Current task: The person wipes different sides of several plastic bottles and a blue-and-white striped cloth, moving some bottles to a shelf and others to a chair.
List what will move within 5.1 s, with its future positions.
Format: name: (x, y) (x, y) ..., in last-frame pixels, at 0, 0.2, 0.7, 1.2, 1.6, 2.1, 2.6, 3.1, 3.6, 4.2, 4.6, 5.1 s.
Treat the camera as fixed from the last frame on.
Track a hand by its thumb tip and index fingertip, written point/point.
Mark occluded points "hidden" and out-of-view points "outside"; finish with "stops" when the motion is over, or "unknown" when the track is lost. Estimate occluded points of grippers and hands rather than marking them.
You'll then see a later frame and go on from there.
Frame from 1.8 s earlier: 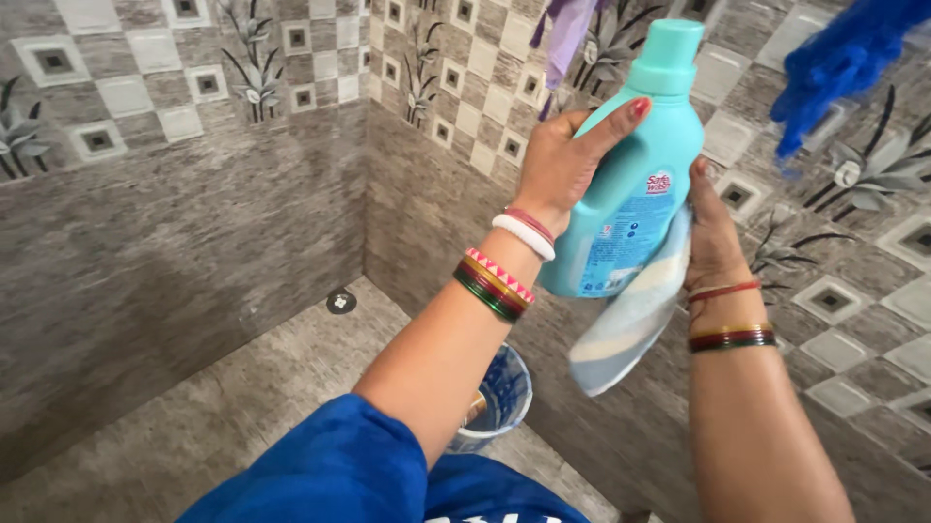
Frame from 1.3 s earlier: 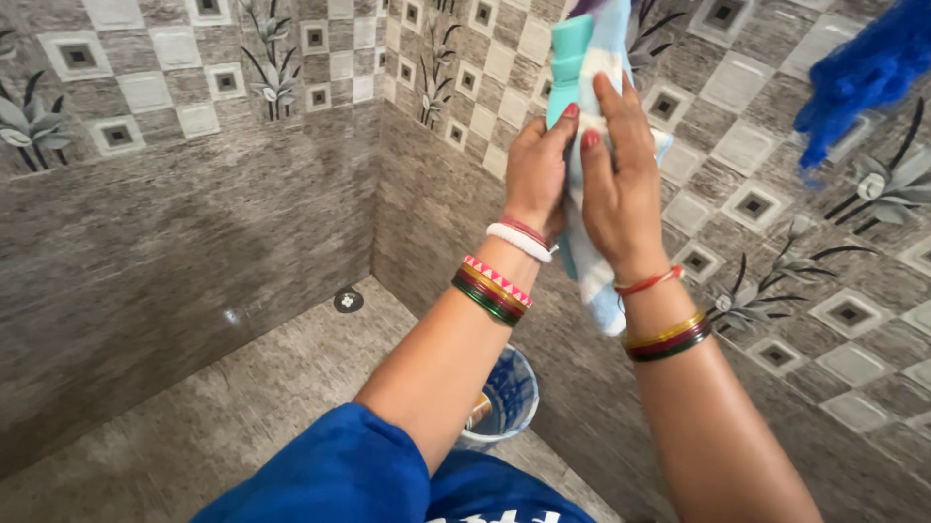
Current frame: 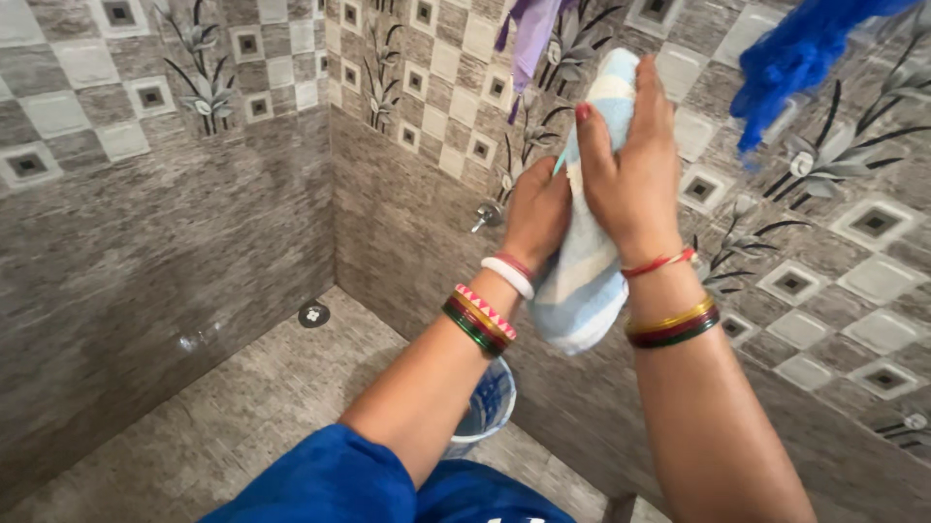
turquoise detergent bottle: (563, 166) (576, 224) (603, 146) (592, 206) (587, 186) (583, 140) (603, 190) (576, 170) (578, 114) (571, 134) (562, 168) (567, 166)
blue-and-white striped cloth: (589, 240) (631, 224) (628, 205) (649, 230) (601, 256) (581, 249) (596, 302) (579, 266) (524, 316) (560, 269) (542, 285) (562, 333)
turquoise bottle cap: (574, 92) (609, 108) (652, 82) (646, 101) (619, 72) (605, 60) (639, 78) (591, 71) (577, 47) (591, 50) (587, 61) (573, 57)
left hand: (569, 162)/(581, 179) (591, 159)/(582, 199) (621, 147)/(600, 162) (622, 154)/(600, 182) (611, 134)/(602, 151) (598, 124)/(600, 138) (619, 145)/(617, 151) (569, 136)/(573, 157) (568, 101)/(570, 113) (589, 113)/(586, 118) (570, 119)/(569, 144) (551, 104)/(548, 127)
right hand: (589, 108)/(650, 60) (636, 91)/(625, 86) (631, 96)/(668, 77) (666, 93)/(640, 95) (658, 131)/(636, 123) (617, 154)/(655, 112) (667, 168)/(640, 167) (597, 206)/(624, 165) (577, 204)/(588, 180) (596, 152)/(608, 118) (585, 194)/(596, 163) (637, 238)/(591, 205)

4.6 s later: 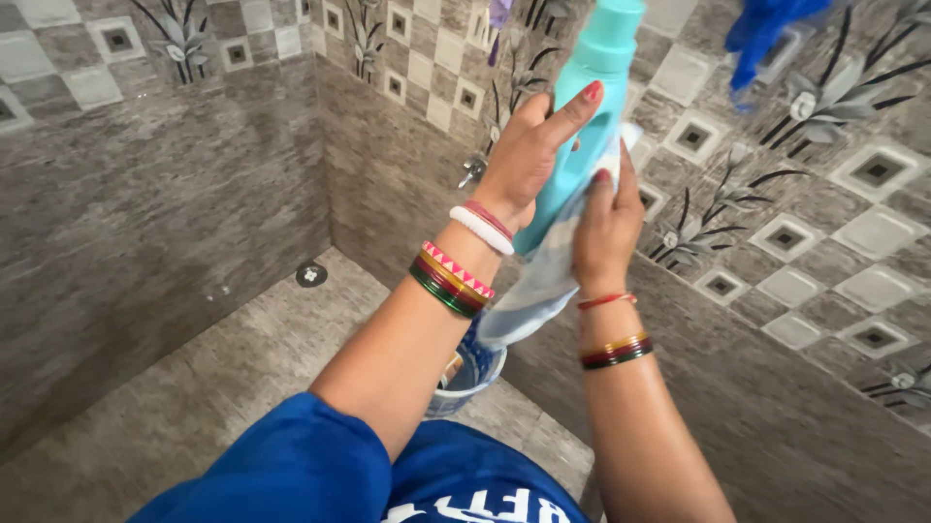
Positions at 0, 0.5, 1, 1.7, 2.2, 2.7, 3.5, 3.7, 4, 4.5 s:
turquoise detergent bottle: (579, 145) (585, 144) (638, 61) (641, 105) (701, 80) (839, 65) outside outside outside outside
blue-and-white striped cloth: (550, 269) (568, 320) (589, 242) (694, 174) (648, 280) (691, 321) (705, 131) (629, 65) outside outside
turquoise bottle cap: (614, 25) (599, 19) hidden hidden hidden hidden outside outside outside hidden
left hand: (592, 91)/(588, 118) (571, 73)/(566, 99) (677, 112)/outside (671, 142)/(612, 45) (727, 116)/(684, 15) (851, 125)/outside outside outside outside unknown
right hand: (601, 174)/(615, 140) (654, 224)/(606, 186) (623, 185)/(663, 144) outside (763, 82)/(712, 70) (824, 167)/(768, 139) outside outside outside outside

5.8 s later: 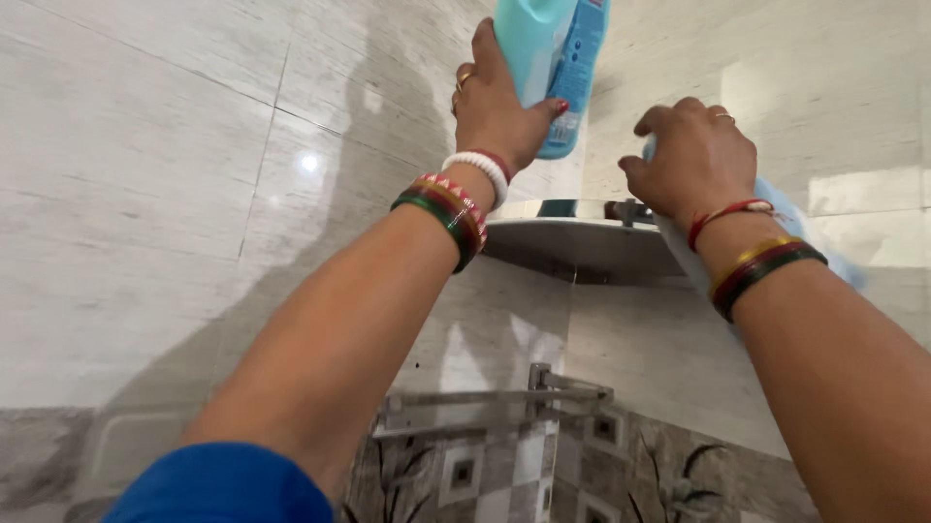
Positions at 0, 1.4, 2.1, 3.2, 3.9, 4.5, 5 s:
turquoise detergent bottle: (557, 58) (544, 158) (520, 140) outside hidden hidden hidden
blue-and-white striped cloth: (778, 225) (702, 335) (649, 334) hidden hidden hidden hidden
turquoise bottle cap: hidden (564, 114) hidden outside hidden outside hidden
left hand: (557, 108)/(481, 17) (530, 195)/(504, 170) (521, 181)/(462, 162) outside unknown
right hand: (625, 165)/(641, 138) (609, 205)/(622, 216) (621, 184)/(648, 175) outside unknown

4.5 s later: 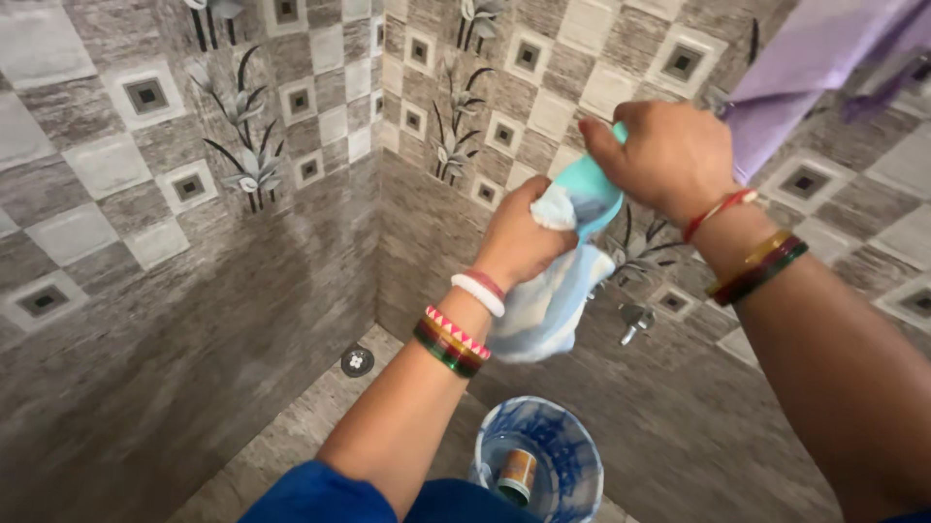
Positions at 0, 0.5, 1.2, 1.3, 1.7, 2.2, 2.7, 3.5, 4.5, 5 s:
turquoise detergent bottle: (588, 200) (554, 218) (549, 242) (551, 244) (543, 250) (547, 252) (558, 258) (577, 271) (551, 158) (478, 131)
blue-and-white striped cloth: (550, 298) (512, 305) (512, 324) (511, 324) (509, 329) (508, 335) (514, 342) (546, 321) (519, 240) (467, 241)
turquoise bottle cap: (618, 135) (581, 174) (578, 196) (576, 206) (577, 213) (576, 225) (596, 228) (703, 212) (655, 119) (549, 67)
left hand: (573, 237)/(563, 204) (537, 237)/(534, 218) (529, 258)/(527, 244) (530, 263)/(527, 244) (529, 268)/(524, 250) (532, 267)/(528, 254) (549, 272)/(546, 258) (549, 285)/(550, 260) (539, 205)/(526, 161) (443, 178)/(428, 125)
right hand: (587, 127)/(624, 137) (555, 170)/(580, 169) (558, 219)/(565, 180) (555, 225)/(558, 191) (556, 239)/(544, 185) (571, 257)/(544, 209) (579, 262)/(570, 201) (730, 218)/(718, 196) (685, 126)/(663, 104) (576, 74)/(571, 43)

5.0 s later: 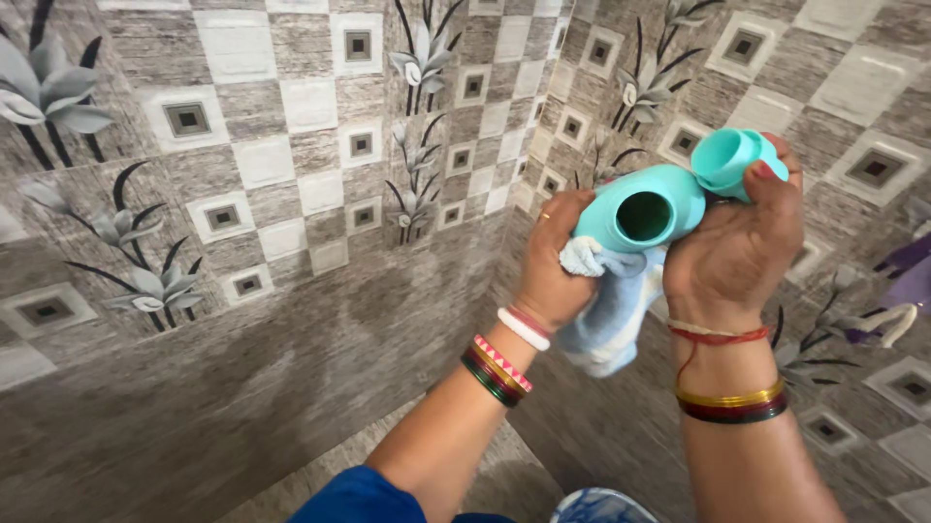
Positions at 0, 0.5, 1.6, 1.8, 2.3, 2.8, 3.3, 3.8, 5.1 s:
turquoise detergent bottle: (643, 209) (640, 215) (669, 241) (679, 247) (651, 263) (673, 270) (682, 268) (670, 241) (716, 33)
blue-and-white striped cloth: (611, 308) (618, 314) (624, 322) (630, 326) (582, 319) (529, 313) (620, 365) (633, 325) (634, 165)
turquoise bottle cap: (735, 163) (715, 152) (757, 203) (757, 206) (744, 251) (763, 253) (762, 223) (766, 221) outside
left hand: (597, 246)/(596, 197) (609, 256)/(595, 209) (650, 270)/(654, 217) (649, 278)/(649, 238) (637, 275)/(652, 241) (665, 266)/(663, 249) (681, 288)/(672, 255) (659, 275)/(637, 228) (699, 76)/(689, 22)
right hand: (765, 172)/(762, 144) (744, 151)/(747, 126) (798, 195)/(769, 198) (794, 193)/(763, 196) (809, 255)/(771, 252) (814, 246)/(762, 241) (833, 214)/(764, 217) (848, 206)/(775, 185) outside

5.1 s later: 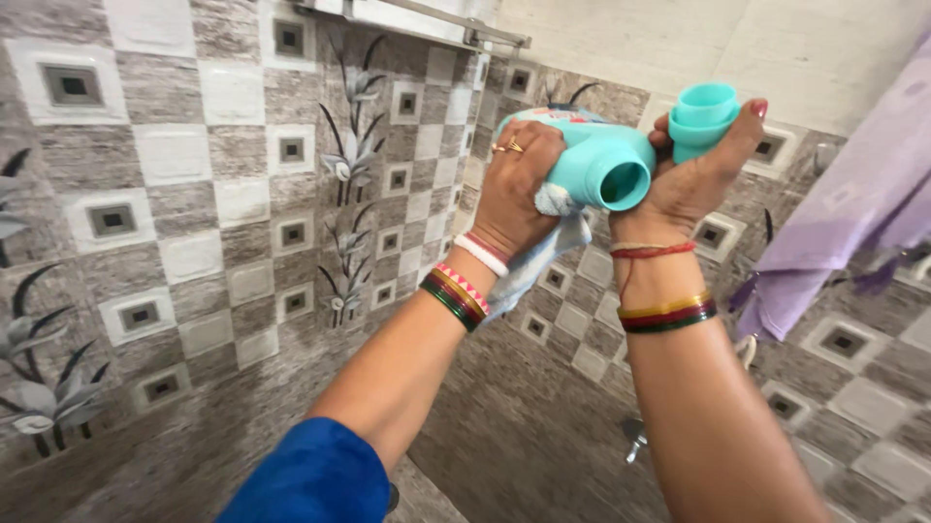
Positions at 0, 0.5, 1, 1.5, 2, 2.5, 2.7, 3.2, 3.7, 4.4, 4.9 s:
turquoise detergent bottle: (586, 157) (585, 152) (581, 141) (578, 143) (565, 218) (574, 282) (572, 308) (574, 327) (592, 325) (612, 328) (625, 335)
blue-and-white striped cloth: (541, 259) (540, 253) (541, 240) (535, 245) (515, 352) (536, 407) (533, 430) (531, 446) (546, 448) (564, 454) (571, 461)
turquoise bottle cap: (703, 121) (699, 128) (697, 126) (696, 129) (639, 166) (622, 199) (613, 222) (603, 263) (623, 274) (645, 274) (658, 279)
left hand: (580, 187)/(565, 150) (574, 186)/(564, 151) (569, 182)/(561, 149) (569, 187)/(561, 148) (535, 225)/(529, 201) (551, 284)/(544, 270) (549, 314)/(548, 298) (556, 337)/(550, 306) (571, 338)/(565, 319) (587, 339)/(580, 321) (604, 347)/(599, 320)
right hand: (773, 107)/(702, 114) (764, 119)/(699, 126) (763, 114)/(695, 119) (762, 118)/(695, 123) (684, 142)/(648, 153) (614, 223)/(610, 173) (611, 250)/(597, 193) (603, 296)/(580, 246) (613, 298)/(598, 245) (628, 310)/(638, 243) (639, 307)/(661, 243)

